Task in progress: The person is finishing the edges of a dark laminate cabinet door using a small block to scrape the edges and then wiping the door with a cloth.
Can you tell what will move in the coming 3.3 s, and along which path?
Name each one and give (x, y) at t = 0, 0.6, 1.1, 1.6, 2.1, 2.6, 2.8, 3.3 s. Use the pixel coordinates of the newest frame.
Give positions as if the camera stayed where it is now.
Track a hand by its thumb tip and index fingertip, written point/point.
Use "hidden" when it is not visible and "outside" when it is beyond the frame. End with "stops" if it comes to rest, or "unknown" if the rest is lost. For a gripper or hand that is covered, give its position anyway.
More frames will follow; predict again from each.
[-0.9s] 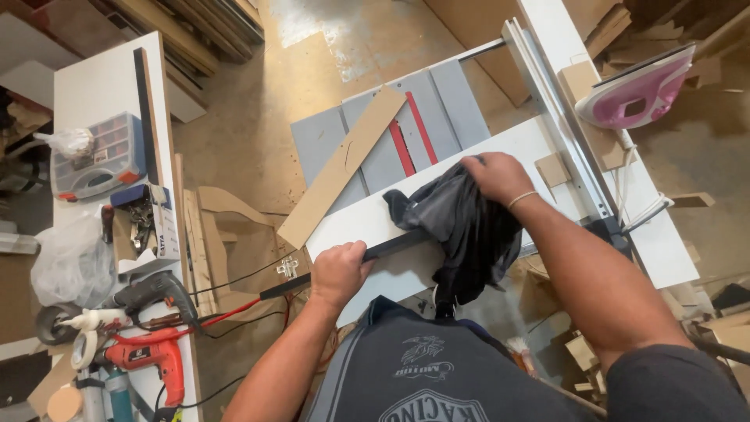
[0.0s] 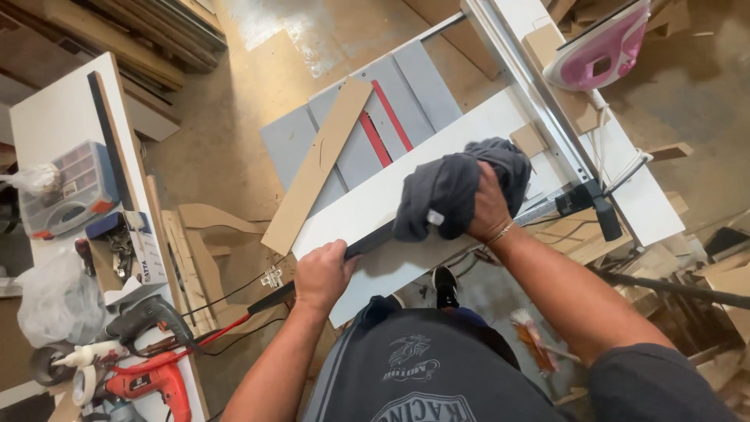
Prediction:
dark laminate cabinet door with hinges: (373, 240) (383, 244) (390, 253) (348, 277) (427, 236) (383, 264) (378, 254) (348, 235)
dark gray cloth: (455, 191) (483, 191) (534, 205) (406, 234) (341, 250) (489, 184) (467, 226) (500, 175)
left hand: (354, 257)/(340, 259) (361, 268)/(348, 270) (364, 286)/(363, 274) (389, 299)/(388, 299) (387, 294)/(390, 297) (371, 293)/(374, 276) (359, 287)/(365, 272) (341, 255)/(317, 263)
right hand: (503, 163)/(502, 163) (508, 166)/(489, 174) (585, 164)/(545, 157) (378, 271)/(376, 258) (306, 318)/(292, 305) (454, 171)/(462, 157) (444, 210)/(442, 179) (525, 112)/(529, 113)

